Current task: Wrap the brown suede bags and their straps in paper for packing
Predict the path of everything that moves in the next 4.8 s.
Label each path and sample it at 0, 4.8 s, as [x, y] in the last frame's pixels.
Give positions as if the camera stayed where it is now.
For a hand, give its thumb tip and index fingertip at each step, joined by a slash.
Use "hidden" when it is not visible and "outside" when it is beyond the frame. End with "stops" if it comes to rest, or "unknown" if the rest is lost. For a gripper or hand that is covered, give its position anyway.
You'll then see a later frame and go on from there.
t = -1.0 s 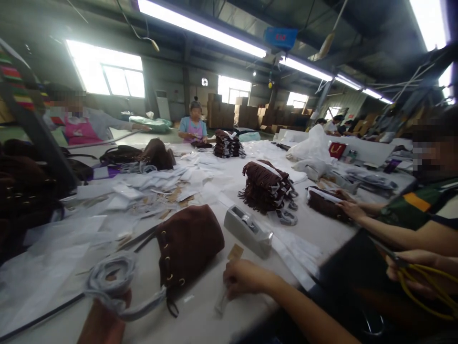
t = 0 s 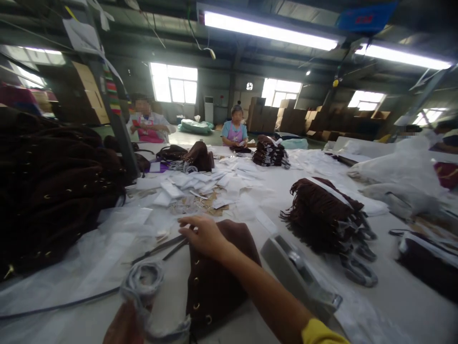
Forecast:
right hand: [180, 230]/[178, 222] outside

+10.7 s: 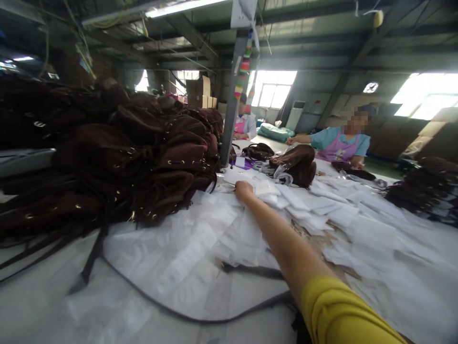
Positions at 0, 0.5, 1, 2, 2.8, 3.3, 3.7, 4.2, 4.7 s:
narrow cardboard strip: [228, 184] [253, 184] [274, 234] hidden hidden hidden hidden hidden hidden
right hand: [231, 188]/[235, 186] [253, 185]/[246, 183] unknown

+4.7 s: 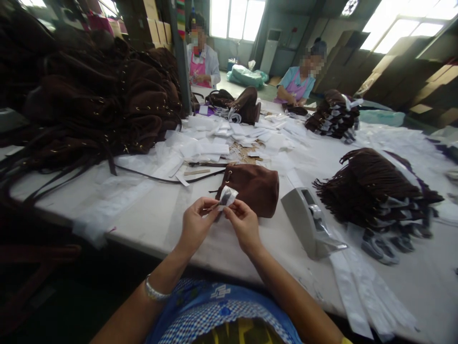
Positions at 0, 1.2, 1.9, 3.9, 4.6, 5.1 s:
piece of clear tape: hidden hidden hidden [322, 248] [221, 208] [219, 207]
left hand: [222, 208]/[217, 204] [219, 218]/[225, 200] [226, 207]/[225, 202] unknown
right hand: [224, 209]/[227, 202] [228, 206]/[231, 206] [232, 210]/[232, 204] [318, 251]/[312, 252] [223, 208]/[226, 214] [224, 208]/[223, 213]

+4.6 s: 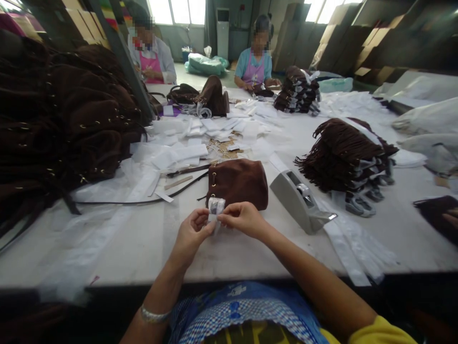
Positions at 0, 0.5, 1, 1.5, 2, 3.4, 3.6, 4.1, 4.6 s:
brown suede bucket bag: [238, 184] [238, 184] [238, 184] [238, 184] [238, 184] [238, 184] [238, 184] [246, 191] [250, 185]
coiled paper-wrapped strap: [215, 211] [214, 212] [215, 214] [218, 214] [217, 215] [225, 215] [234, 215] [274, 204] [278, 211]
left hand: [215, 222]/[210, 212] [213, 221]/[209, 211] [215, 224]/[210, 212] [217, 223]/[212, 213] [215, 222]/[210, 213] [225, 227]/[219, 218] [235, 235]/[230, 221] [188, 181]/[194, 177] [201, 170]/[198, 166]
right hand: [216, 219]/[221, 222] [216, 217]/[217, 223] [221, 217]/[216, 219] [226, 214]/[222, 213] [228, 219]/[227, 219] [225, 222]/[214, 220] [234, 225]/[226, 219] [269, 209]/[275, 218] unknown

